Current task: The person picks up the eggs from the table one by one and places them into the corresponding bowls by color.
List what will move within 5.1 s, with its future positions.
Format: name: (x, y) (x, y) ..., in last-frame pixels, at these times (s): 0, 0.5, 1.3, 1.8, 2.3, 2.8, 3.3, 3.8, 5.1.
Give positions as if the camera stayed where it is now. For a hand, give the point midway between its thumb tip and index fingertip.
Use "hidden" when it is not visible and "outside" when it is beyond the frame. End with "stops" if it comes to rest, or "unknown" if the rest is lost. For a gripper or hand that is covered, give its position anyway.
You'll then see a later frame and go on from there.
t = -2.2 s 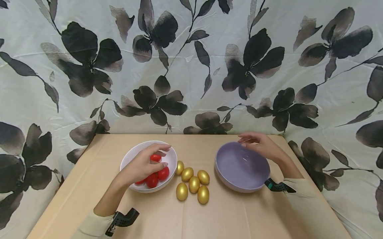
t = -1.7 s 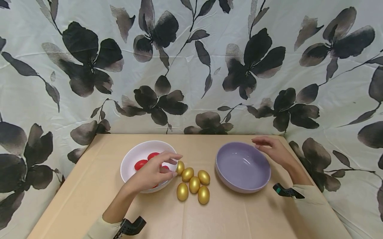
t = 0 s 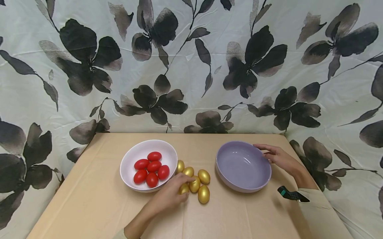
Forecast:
golden egg: (184, 191) (184, 193) (185, 198) (185, 198) (192, 184) (204, 172) (219, 167) (231, 168) (236, 175)
left hand: (189, 188) (186, 192) (185, 198) (187, 199) (195, 185) (208, 173) (221, 167) (234, 167) (237, 172)

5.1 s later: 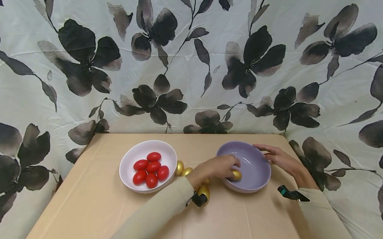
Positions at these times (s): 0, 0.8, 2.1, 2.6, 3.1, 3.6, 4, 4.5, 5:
golden egg: (204, 195) (204, 195) (206, 196) (209, 199) (212, 198) (213, 192) (213, 184) (217, 178) (223, 170)
left hand: (237, 173) (212, 166) (209, 194) (211, 199) (215, 200) (215, 194) (216, 185) (221, 178) (227, 170)

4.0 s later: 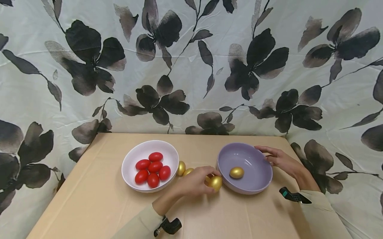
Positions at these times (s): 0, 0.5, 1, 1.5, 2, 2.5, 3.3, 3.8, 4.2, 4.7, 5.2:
golden egg: (215, 183) (219, 177) (225, 170) (231, 170) (236, 174) (235, 177) (231, 170) stops
left hand: (218, 185) (223, 177) (228, 169) (235, 172) (239, 176) (238, 180) (222, 157) (214, 161) (209, 167) (209, 176) (209, 176)

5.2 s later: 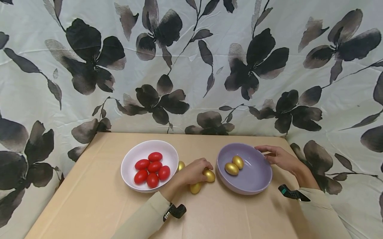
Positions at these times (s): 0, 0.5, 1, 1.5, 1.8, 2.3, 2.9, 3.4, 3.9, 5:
golden egg: (209, 176) (210, 176) (209, 174) (208, 170) (209, 167) (216, 163) (229, 163) (237, 168) (237, 177) (236, 181)
left hand: (209, 175) (210, 177) (211, 175) (210, 170) (210, 167) (217, 164) (231, 164) (239, 171) (240, 179) (238, 181)

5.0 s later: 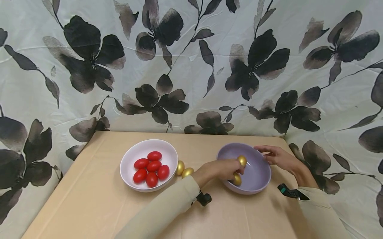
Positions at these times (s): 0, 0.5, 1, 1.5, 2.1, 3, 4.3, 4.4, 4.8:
golden egg: (236, 179) (246, 173) stops
golden egg: (195, 184) (195, 184) (195, 184) (195, 184) (195, 184) (201, 188) (204, 180) (204, 177) (208, 170)
left hand: (237, 178) (229, 164) (213, 162) (206, 168) (201, 180) (204, 189) (206, 180) (206, 178) (210, 170)

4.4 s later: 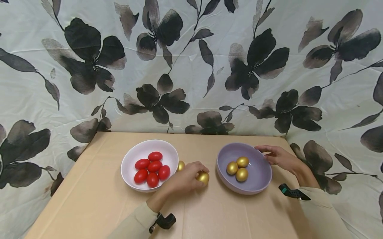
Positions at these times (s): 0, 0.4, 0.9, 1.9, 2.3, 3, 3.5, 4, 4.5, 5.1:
golden egg: (203, 178) (207, 170) (218, 164) (235, 168) (237, 172) (236, 176) stops
left hand: (206, 179) (210, 170) (220, 164) (239, 170) (240, 174) (240, 178) (237, 174) (223, 161) (210, 162) (205, 169)

